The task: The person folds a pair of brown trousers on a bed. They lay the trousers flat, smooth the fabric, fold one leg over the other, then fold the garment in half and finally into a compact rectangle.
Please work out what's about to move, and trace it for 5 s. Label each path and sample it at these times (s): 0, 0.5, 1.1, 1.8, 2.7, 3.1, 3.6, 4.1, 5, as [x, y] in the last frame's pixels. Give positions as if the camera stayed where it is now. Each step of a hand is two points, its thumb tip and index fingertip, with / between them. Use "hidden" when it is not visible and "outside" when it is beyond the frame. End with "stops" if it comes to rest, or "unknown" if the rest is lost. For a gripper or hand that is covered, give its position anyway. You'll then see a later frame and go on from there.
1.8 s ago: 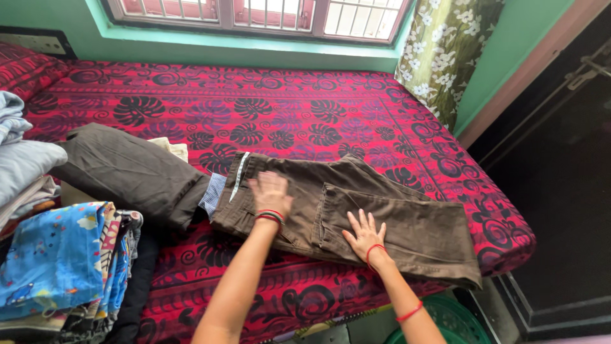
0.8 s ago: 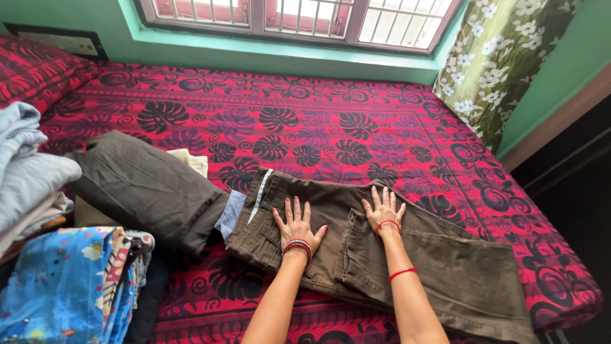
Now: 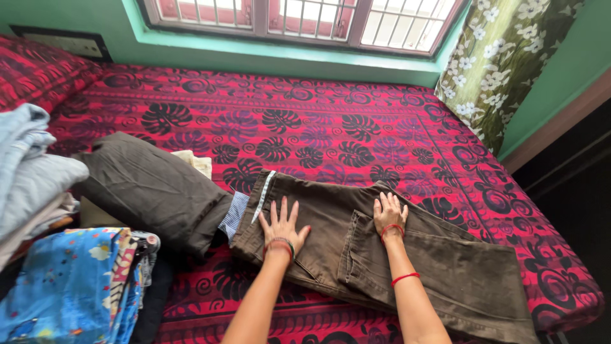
left hand: [309, 228]/[295, 201] [308, 256]/[291, 232] [350, 313]/[339, 278] [338, 304]/[338, 282] [350, 313]/[361, 285] [355, 312]/[351, 280] stops
right hand: [376, 199]/[382, 191] [355, 252]/[363, 233] [352, 263]/[358, 246] [370, 265]/[370, 256] [357, 289]/[355, 268] [355, 260]/[359, 239] [376, 243]/[385, 225] [467, 262]/[491, 248] [492, 303]/[512, 303]

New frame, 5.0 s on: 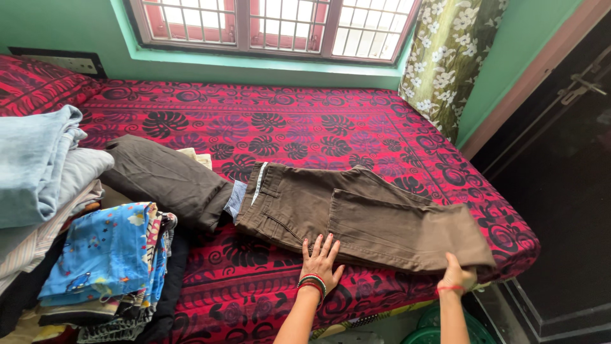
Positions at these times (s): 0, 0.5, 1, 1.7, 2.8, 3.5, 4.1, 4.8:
brown trousers: [361, 218] [324, 209] [322, 207] [323, 206] [322, 209] [323, 211] [327, 219] [333, 239]
left hand: [343, 267]/[336, 240] [342, 268]/[335, 242] [344, 265]/[338, 237] [339, 261]/[334, 241] [338, 263]/[334, 238] [277, 246]/[251, 245] [268, 239]/[263, 237] [366, 274]/[354, 241]
right hand: [450, 248]/[465, 245] [352, 248]/[353, 236] [343, 249]/[346, 229] [330, 205]/[333, 187] [382, 234]/[403, 227] [369, 249]/[373, 249] [378, 253]/[381, 251] [393, 259]/[398, 254]

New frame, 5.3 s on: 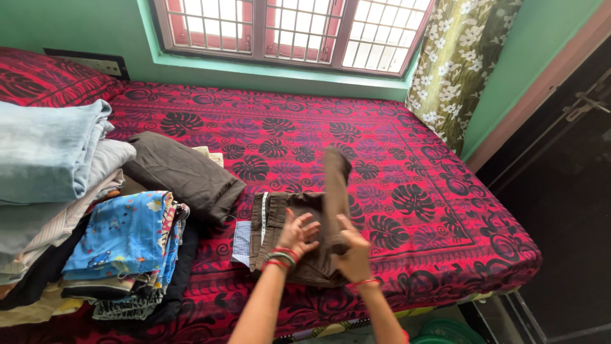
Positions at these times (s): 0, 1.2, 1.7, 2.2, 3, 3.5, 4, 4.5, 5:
brown trousers: [310, 229] [284, 229] [289, 230] stops
left hand: [288, 211]/[311, 216] [309, 247]/[286, 220] [310, 244]/[286, 218] [308, 245]/[284, 219] [308, 246]/[283, 221] [307, 247]/[283, 220] [306, 248]/[285, 219] [297, 243]/[292, 221] [311, 222]/[295, 198]
right hand: [337, 253]/[341, 245] [314, 231]/[318, 215] [317, 189]/[308, 188] [316, 187]/[313, 179] [276, 198]/[276, 192] [294, 202]/[307, 186] [308, 233]/[321, 214] [304, 258]/[313, 238] [299, 258]/[304, 239]

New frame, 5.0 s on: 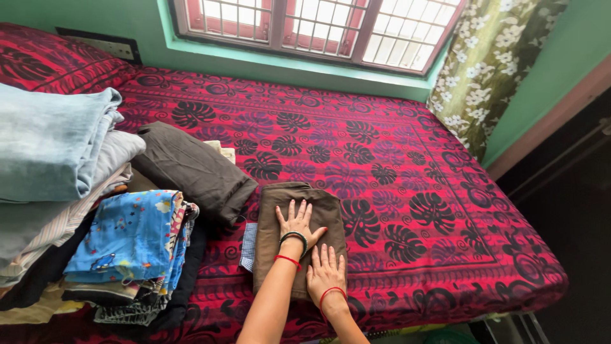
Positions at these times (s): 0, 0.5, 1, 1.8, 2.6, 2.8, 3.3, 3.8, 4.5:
brown trousers: [299, 241] [300, 242] [300, 244] [300, 249] [314, 223] [312, 227] [308, 260] stops
left hand: [325, 230]/[309, 202] [330, 223]/[308, 192] [308, 208]/[297, 188] [276, 255]/[243, 249] [261, 239]/[273, 240] [258, 249]/[283, 236] [286, 246]/[246, 233] [306, 248]/[324, 228] [309, 260]/[304, 251]
right hand: [310, 267]/[316, 247] [296, 263]/[304, 241] [291, 250]/[310, 228] [292, 280]/[308, 254] [332, 258]/[337, 250] [354, 261]/[350, 245] [348, 275]/[356, 278] [341, 284]/[346, 276] [363, 247]/[376, 242]

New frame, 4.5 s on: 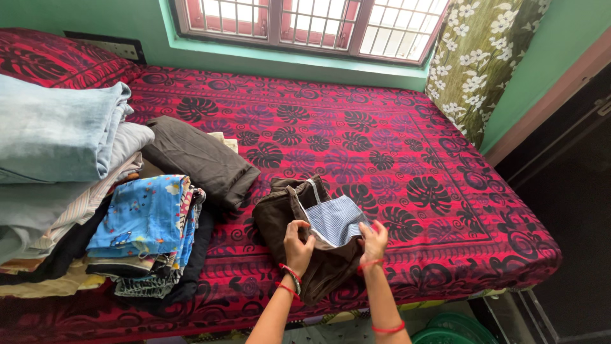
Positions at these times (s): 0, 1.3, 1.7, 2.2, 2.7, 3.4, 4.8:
left hand: [311, 234]/[306, 226] [313, 240]/[311, 230] [321, 227]/[319, 213] [343, 224]/[341, 204] [344, 224]/[344, 210] [320, 220]/[306, 193] [306, 196]/[293, 176]
right hand: [362, 225]/[374, 221] [308, 246]/[303, 236] [344, 248]/[356, 251] [354, 249]/[356, 250] [344, 237]/[353, 233] [327, 237]/[323, 222] [313, 202]/[322, 188]

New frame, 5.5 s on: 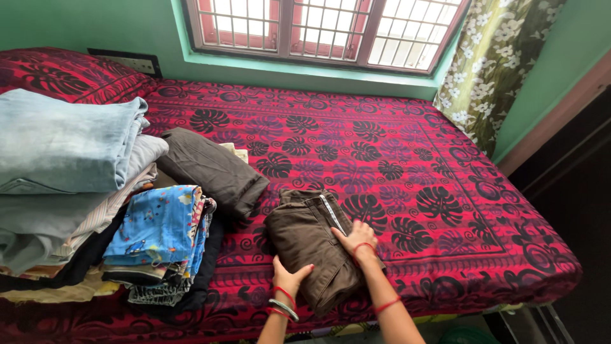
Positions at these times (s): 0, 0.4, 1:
brown trousers: [313, 248] [320, 247] [304, 169]
left hand: [312, 266]/[275, 250] [320, 274]/[289, 245] [287, 187]/[271, 158]
right hand: [333, 230]/[357, 224] [358, 259]/[356, 243] [326, 192]/[335, 178]

